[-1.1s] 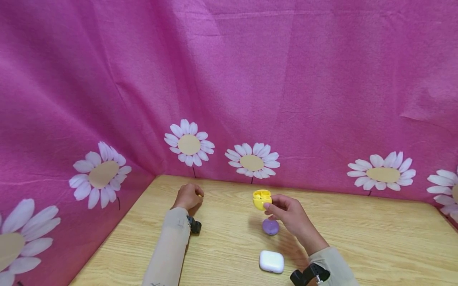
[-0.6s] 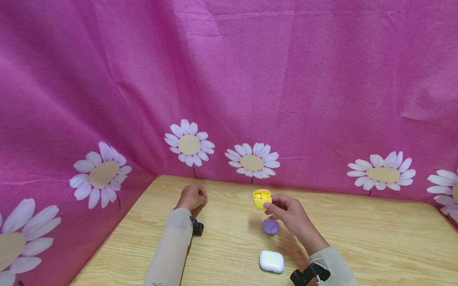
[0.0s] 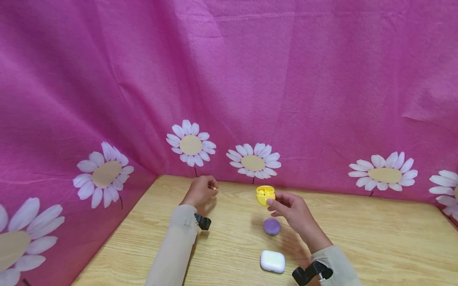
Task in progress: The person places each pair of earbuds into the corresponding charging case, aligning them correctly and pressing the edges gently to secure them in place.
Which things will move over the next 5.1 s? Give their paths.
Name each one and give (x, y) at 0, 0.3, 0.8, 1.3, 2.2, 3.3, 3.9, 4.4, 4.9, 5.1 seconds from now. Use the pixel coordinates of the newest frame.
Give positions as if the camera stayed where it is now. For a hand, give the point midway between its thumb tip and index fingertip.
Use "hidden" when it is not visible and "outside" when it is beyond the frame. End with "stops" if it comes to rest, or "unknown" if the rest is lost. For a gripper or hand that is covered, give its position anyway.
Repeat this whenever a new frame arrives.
yellow charging case: (266, 196) (266, 196) (266, 198) (268, 201) (267, 202) (265, 204) (263, 205) stops
yellow earbud: (215, 188) (223, 186) (235, 185) (241, 184) (249, 188) (253, 188) (259, 191) (262, 195) stops
left hand: (221, 188) (228, 185) (239, 185) (245, 184) (252, 187) (256, 185) (262, 189) (264, 193) stops
right hand: (268, 197) (269, 197) (269, 199) (271, 201) (270, 203) (268, 205) (266, 205) stops

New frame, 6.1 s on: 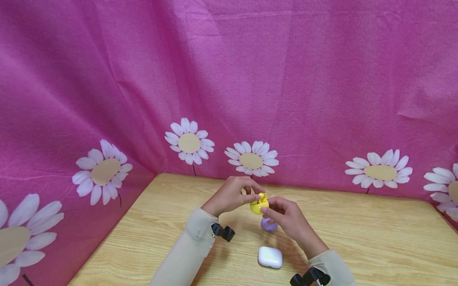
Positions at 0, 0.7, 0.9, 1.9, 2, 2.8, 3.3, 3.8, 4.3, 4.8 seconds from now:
yellow charging case: (259, 205) (259, 205) (259, 205) (260, 206) (260, 206) (262, 202) (267, 198) stops
right hand: (262, 205) (263, 204) (263, 204) (263, 204) (263, 204) (265, 202) (270, 197) (272, 196) (273, 195) (275, 191)

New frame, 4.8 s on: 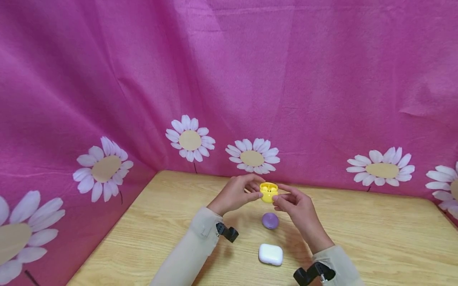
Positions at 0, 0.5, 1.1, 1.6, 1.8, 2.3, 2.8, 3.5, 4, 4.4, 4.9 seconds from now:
yellow charging case: (268, 193) (269, 193) (269, 194) (269, 194) (269, 194) (269, 195) (271, 197) (272, 201) stops
left hand: (265, 186) (266, 188) (266, 188) (266, 188) (266, 188) (266, 189) (268, 191) (269, 194) stops

